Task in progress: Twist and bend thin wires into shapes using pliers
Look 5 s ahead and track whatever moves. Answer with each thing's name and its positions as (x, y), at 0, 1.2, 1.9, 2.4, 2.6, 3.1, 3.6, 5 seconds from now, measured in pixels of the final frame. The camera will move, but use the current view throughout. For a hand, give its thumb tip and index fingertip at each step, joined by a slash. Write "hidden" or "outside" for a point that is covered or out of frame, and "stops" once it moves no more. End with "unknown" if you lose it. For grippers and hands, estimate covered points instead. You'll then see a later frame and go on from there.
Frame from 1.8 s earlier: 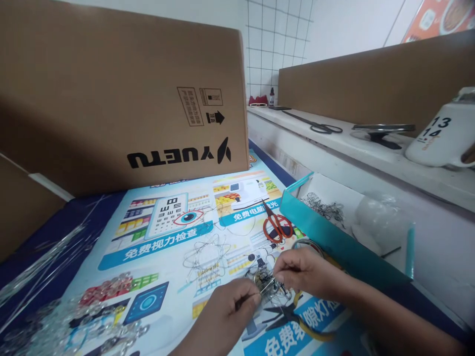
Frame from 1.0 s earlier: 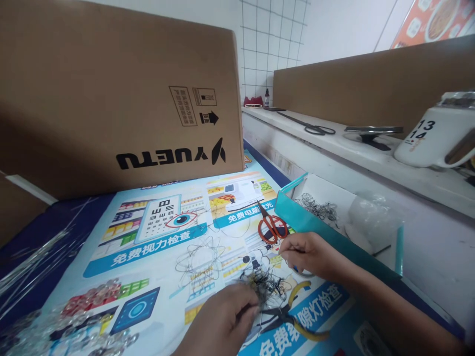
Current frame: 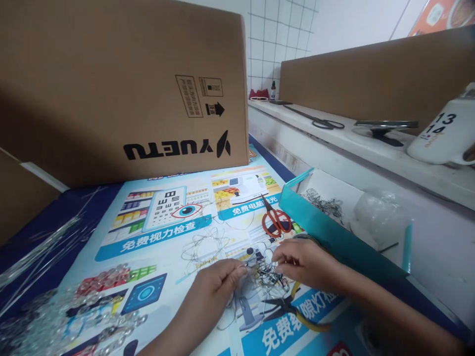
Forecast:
left hand: (244, 265)/(240, 288) (227, 268)/(231, 272) (229, 312)/(241, 314) (220, 320)/(228, 331) (235, 308)/(240, 314) (256, 299)/(257, 308) (254, 293)/(255, 302) (251, 284)/(257, 283)
right hand: (279, 268)/(275, 265) (284, 268)/(282, 269) (268, 321)/(267, 316) (282, 286)/(279, 286) (286, 284)/(278, 272) (289, 268)/(288, 268) (297, 267)/(292, 267) (273, 257)/(271, 264)

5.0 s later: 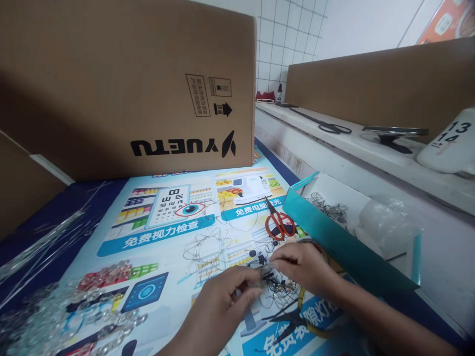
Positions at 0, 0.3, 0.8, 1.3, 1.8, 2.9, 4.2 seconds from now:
tangle of thin dark wires: (278, 285) (271, 288) (267, 283) (263, 278) (259, 273) hidden hidden
thin gold wire piece: hidden (264, 276) (259, 282) (252, 286) (219, 315) (214, 320) (218, 314)
left hand: (255, 289)/(260, 287) (259, 287)/(266, 281) (260, 279)/(255, 288) (253, 281)/(247, 289) (218, 310)/(212, 321) (196, 323)/(203, 330) (205, 333)/(212, 352)
right hand: (277, 261)/(275, 268) (274, 274)/(272, 284) (267, 287)/(264, 284) (256, 289)/(257, 289) (232, 314)/(233, 322) (235, 296)/(242, 308) (235, 295)/(237, 306)

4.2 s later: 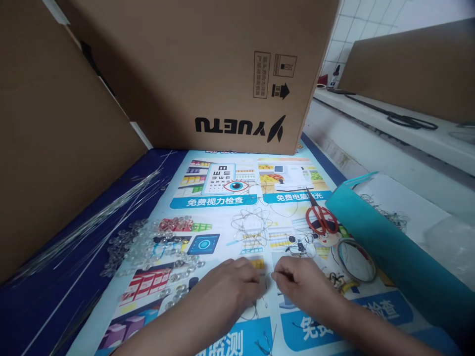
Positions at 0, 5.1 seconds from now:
right hand: (279, 272)/(280, 283) (356, 256)/(352, 254)

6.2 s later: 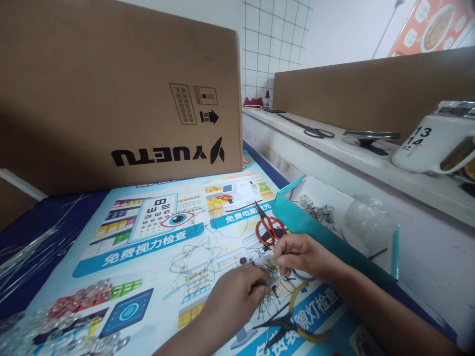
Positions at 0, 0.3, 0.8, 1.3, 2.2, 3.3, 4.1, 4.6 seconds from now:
left hand: (264, 286)/(272, 285) (257, 283)/(261, 293) (244, 275)/(244, 289) (241, 280)/(243, 292) (236, 283)/(239, 289) (237, 286)/(240, 290) (243, 283)/(244, 286) (241, 282)/(242, 289)
right hand: (279, 263)/(279, 261) (279, 249)/(279, 250) (278, 269)/(275, 273) (283, 261)/(282, 267) (288, 280)/(285, 276) (282, 278)/(283, 282) (283, 283)/(281, 281) (277, 304)/(269, 296)

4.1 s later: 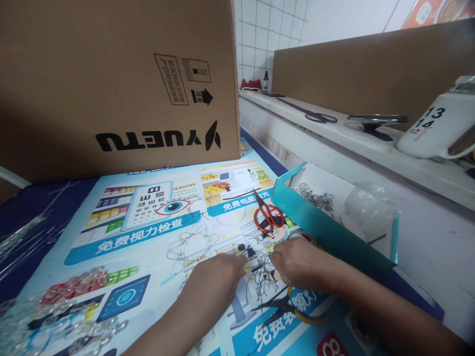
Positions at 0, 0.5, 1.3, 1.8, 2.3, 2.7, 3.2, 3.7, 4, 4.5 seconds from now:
thin wire strand: hidden hidden hidden hidden (267, 272) (270, 271) (262, 265) (228, 286) (211, 299) (206, 302)
left hand: (241, 268)/(243, 271) (240, 268)/(241, 274) (239, 269)/(239, 277) (244, 271)/(248, 277) (267, 280)/(272, 272) (266, 279)/(267, 278) (260, 265)/(259, 269) (227, 284)/(226, 288) (211, 298)/(208, 302) (208, 294)/(204, 299)
right hand: (282, 268)/(280, 266) (276, 288)/(268, 280) (286, 257)/(278, 260) (284, 255)/(275, 257) (278, 262)/(274, 262) (279, 258)/(277, 257) (273, 269)/(271, 272) (234, 291)/(246, 295) (219, 302)/(232, 305) (211, 302)/(224, 311)

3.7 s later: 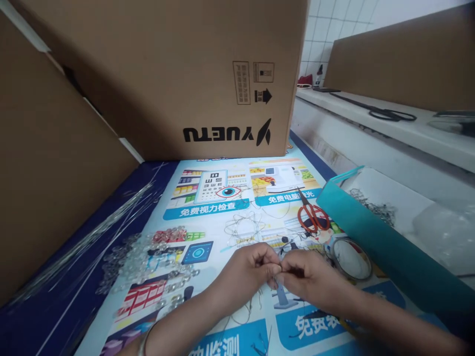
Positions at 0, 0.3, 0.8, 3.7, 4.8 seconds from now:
thin wire strand: (280, 271) (265, 277) (261, 278) (263, 290) hidden
left hand: (281, 269)/(279, 272) (266, 276)/(263, 279) (264, 272)/(260, 275) (265, 283)/(263, 294) (306, 261)/(312, 267)
right hand: (284, 277)/(296, 285) (270, 282)/(282, 289) (263, 280)/(275, 292) (325, 265)/(327, 271) (333, 268)/(328, 270)

